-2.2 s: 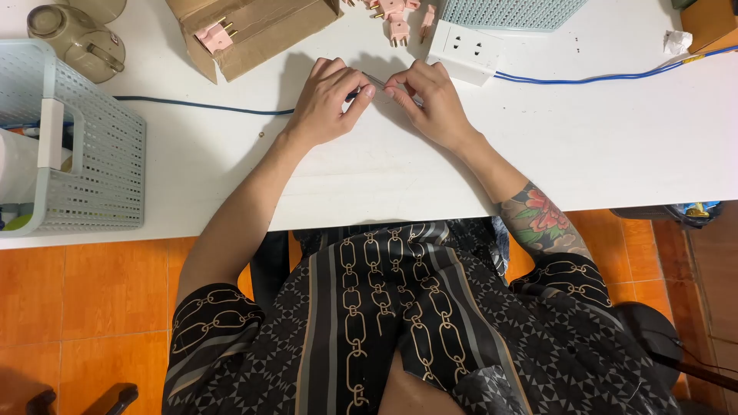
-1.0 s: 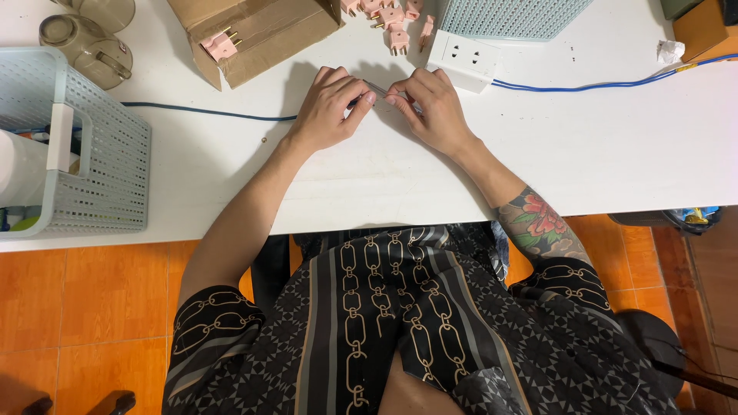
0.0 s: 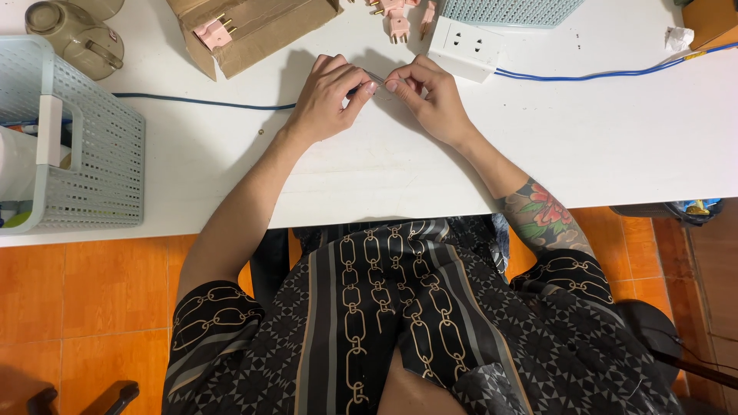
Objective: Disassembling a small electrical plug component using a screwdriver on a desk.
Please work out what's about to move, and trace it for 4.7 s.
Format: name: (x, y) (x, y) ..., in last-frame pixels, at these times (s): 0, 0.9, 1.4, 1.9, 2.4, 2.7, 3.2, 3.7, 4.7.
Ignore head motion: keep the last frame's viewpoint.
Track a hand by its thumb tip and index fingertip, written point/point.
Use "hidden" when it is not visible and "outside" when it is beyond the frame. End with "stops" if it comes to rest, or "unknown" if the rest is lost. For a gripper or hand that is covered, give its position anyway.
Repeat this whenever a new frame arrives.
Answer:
left hand: (371, 84)/(359, 95) (366, 77)/(359, 87) (364, 75)/(357, 83) (364, 75)/(357, 85) (365, 75)/(359, 83) (363, 74)/(356, 83) (364, 74)/(359, 83) (366, 74)/(360, 83) (358, 75)/(353, 73)
right hand: (390, 82)/(387, 86) (387, 93)/(385, 88) (384, 90)/(383, 89) (384, 86)/(383, 91) (388, 82)/(389, 89) (385, 93)/(385, 84) (388, 87)/(389, 87) (389, 80)/(391, 85) (396, 69)/(394, 48)

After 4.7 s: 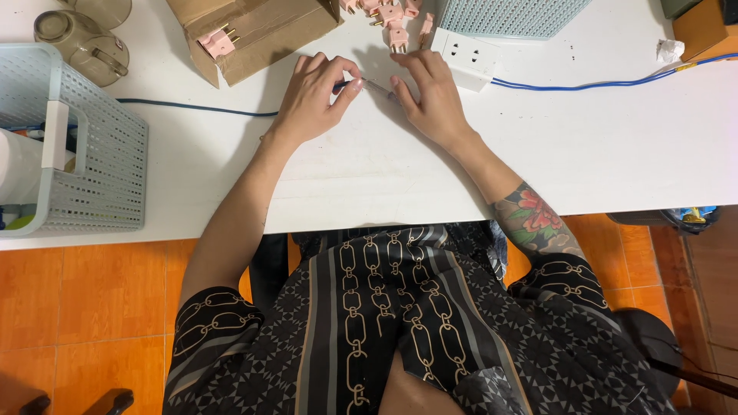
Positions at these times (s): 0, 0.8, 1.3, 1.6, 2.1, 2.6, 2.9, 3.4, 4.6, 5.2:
clear-handled screwdriver: (386, 92) (386, 92) (386, 92) (386, 92) (386, 92) (386, 92) (407, 92) (441, 50) (414, 85) (419, 97)
pink plug body with brass pins: (397, 38) hidden hidden (407, 54) (389, 80) (348, 57) (342, 58) (352, 71) (377, 97) (393, 121)
left hand: (358, 83)/(353, 81) (359, 82)/(354, 72) (363, 87)/(359, 87) (371, 102)/(374, 88) (381, 91)/(380, 75) (338, 53)/(354, 38) (328, 46)/(342, 31) (366, 80)/(359, 53) (387, 107)/(385, 87) (402, 124)/(395, 111)
right hand: (396, 77)/(394, 57) (399, 67)/(396, 59) (398, 72)/(397, 48) (407, 64)/(405, 34) (393, 88)/(403, 70) (399, 84)/(402, 69) (403, 95)/(413, 96) (433, 55)/(442, 46) (419, 93)/(415, 82) (400, 102)/(396, 92)

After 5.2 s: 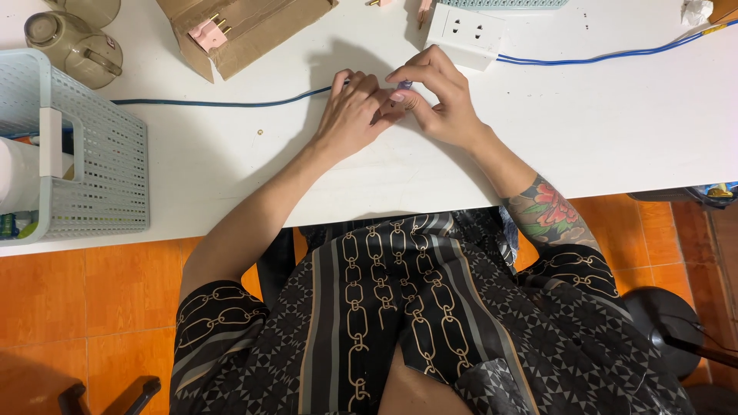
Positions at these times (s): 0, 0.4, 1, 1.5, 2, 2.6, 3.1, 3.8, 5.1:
clear-handled screwdriver: (402, 90) (401, 89) (396, 81) (402, 74) stops
right hand: (395, 89)/(390, 79) (410, 78)/(390, 70) (399, 72)/(382, 57) (412, 65)/(394, 47) (403, 73)/(395, 61) (413, 71)/(397, 55) (407, 72)/(392, 60) (412, 73)/(396, 45) (396, 86)/(395, 54)

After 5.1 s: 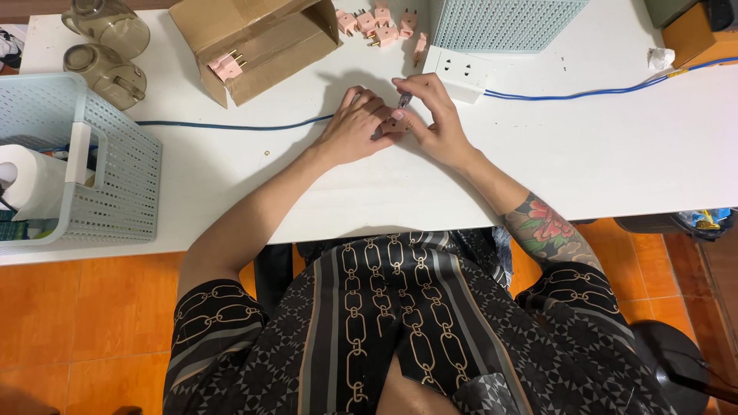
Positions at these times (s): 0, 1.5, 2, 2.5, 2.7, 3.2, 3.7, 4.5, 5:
left hand: (398, 135)/(385, 125) (433, 179)/(427, 152) outside/(491, 411) (279, 263)/(315, 271) (283, 274)/(310, 281) (294, 282)/(304, 289) (339, 335)/(334, 336) (328, 331)/(328, 326) (404, 140)/(392, 113)
right hand: (397, 110)/(395, 83) (406, 108)/(399, 85) (405, 106)/(398, 81) (409, 104)/(402, 81) (409, 104)/(401, 81) (409, 103)/(403, 80) (410, 101)/(403, 78) (409, 104)/(410, 76) (403, 102)/(401, 84)

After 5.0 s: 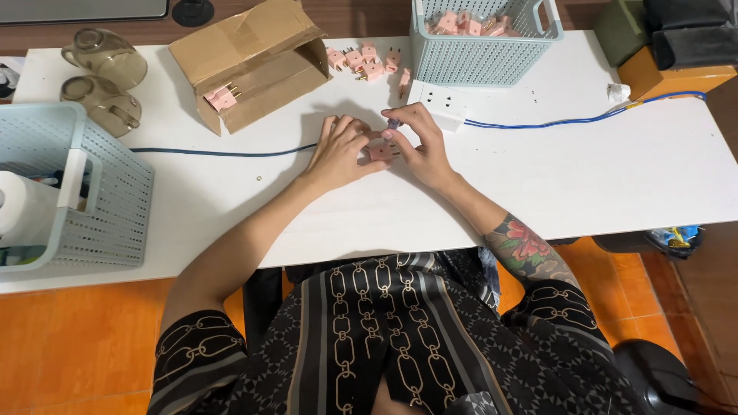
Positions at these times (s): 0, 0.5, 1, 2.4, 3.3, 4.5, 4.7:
clear-handled screwdriver: (391, 128) (393, 121) (412, 107) (413, 139) stops
pink plug body with brass pins: (381, 152) (381, 145) (381, 140) (364, 124) (359, 121) (358, 125) (351, 119)
left hand: (389, 166)/(377, 140) (382, 154)/(374, 143) (385, 146)/(379, 134) (353, 114)/(367, 113) (348, 110)/(361, 108) (351, 116)/(360, 117) (344, 111)/(353, 108)
right hand: (386, 131)/(384, 115) (394, 122)/(387, 106) (422, 103)/(423, 79) (403, 137)/(394, 128) stops

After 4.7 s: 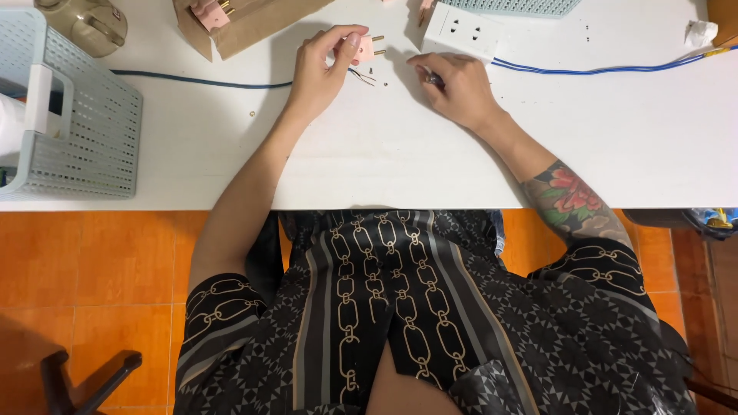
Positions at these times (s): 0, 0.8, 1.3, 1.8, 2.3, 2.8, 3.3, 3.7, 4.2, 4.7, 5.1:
clear-handled screwdriver: (434, 78) (428, 93) (426, 105) (430, 103) (439, 89) (449, 71) (482, 28) (438, 50) (429, 57) (430, 58) (435, 50)
pink plug body with brass pins: (363, 50) (395, 83) (394, 102) stops
pink plug cover: hidden hidden hidden hidden (399, 78) (414, 83) stops
left hand: (355, 38)/(367, 35) (389, 73)/(387, 68) (396, 117)/(404, 80) (395, 116)/(403, 79) (402, 84)/(396, 76) (401, 114)/(399, 88) (381, 77)/(374, 62) (363, 68)/(355, 62) (367, 66)/(363, 76) (392, 116)/(377, 90) (390, 112)/(376, 68)
right hand: (429, 77)/(412, 65) (394, 98)/(401, 71) (401, 113)/(406, 94) (401, 112)/(405, 97) (408, 85)/(411, 90) (421, 72)/(433, 74) (469, 32)/(477, 49) (448, 62)/(446, 55) (435, 75)/(432, 63) (434, 74)/(436, 60) (448, 62)/(454, 56)

